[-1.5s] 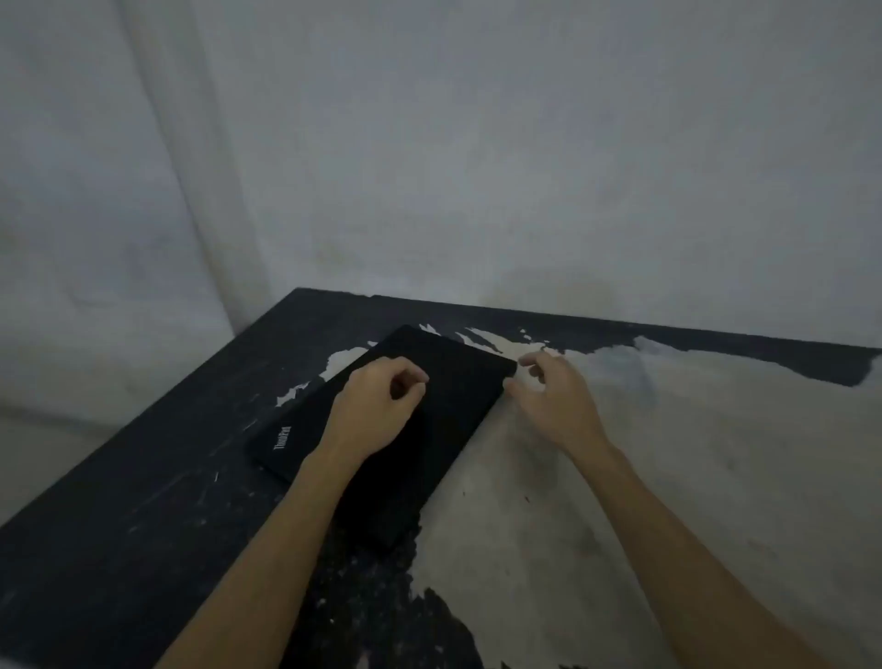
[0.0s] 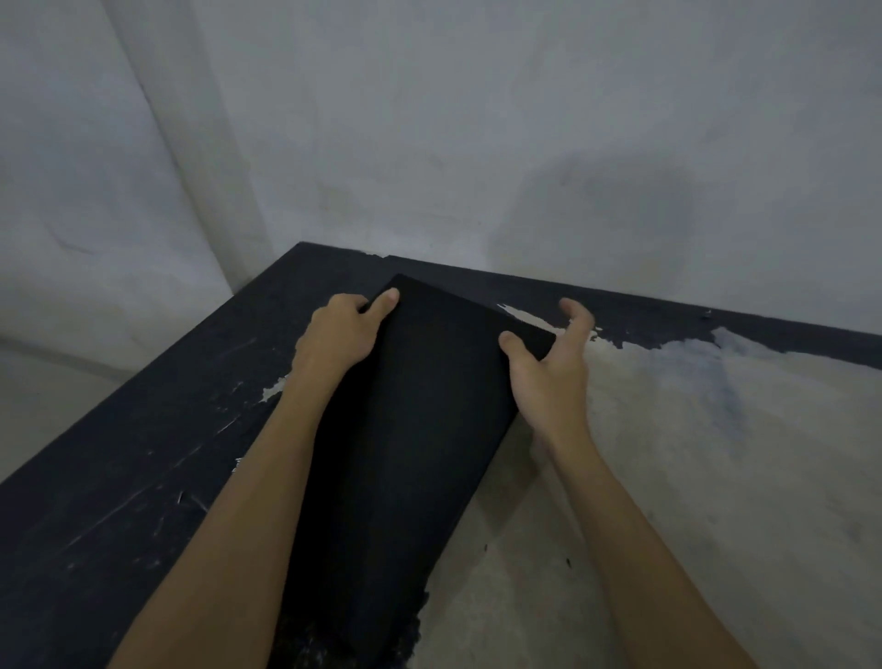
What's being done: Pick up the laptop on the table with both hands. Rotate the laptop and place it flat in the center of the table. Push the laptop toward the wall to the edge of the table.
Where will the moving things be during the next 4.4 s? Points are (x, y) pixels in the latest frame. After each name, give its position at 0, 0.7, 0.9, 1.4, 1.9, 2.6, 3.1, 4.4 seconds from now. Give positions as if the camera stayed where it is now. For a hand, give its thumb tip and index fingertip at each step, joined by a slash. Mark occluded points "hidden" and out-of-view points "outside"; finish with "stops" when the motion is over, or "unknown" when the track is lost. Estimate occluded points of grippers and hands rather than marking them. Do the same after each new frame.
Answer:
black ThinkPad laptop: (407, 435) (485, 455) (506, 476) (484, 487) (480, 415) (489, 326) (579, 329) (685, 383)
left hand: (394, 285)/(372, 332) (438, 291)/(428, 301) (462, 294)/(447, 333) (480, 299)/(433, 358) (367, 235)/(345, 311) (330, 222)/(338, 279) (415, 253)/(441, 284) (557, 322)/(554, 354)
right hand: (508, 331)/(553, 297) (571, 309)/(564, 293) (553, 313)/(544, 291) (513, 318)/(502, 303) (558, 318)/(534, 308) (611, 258)/(599, 265) (716, 271)/(702, 295) (789, 351)/(796, 373)

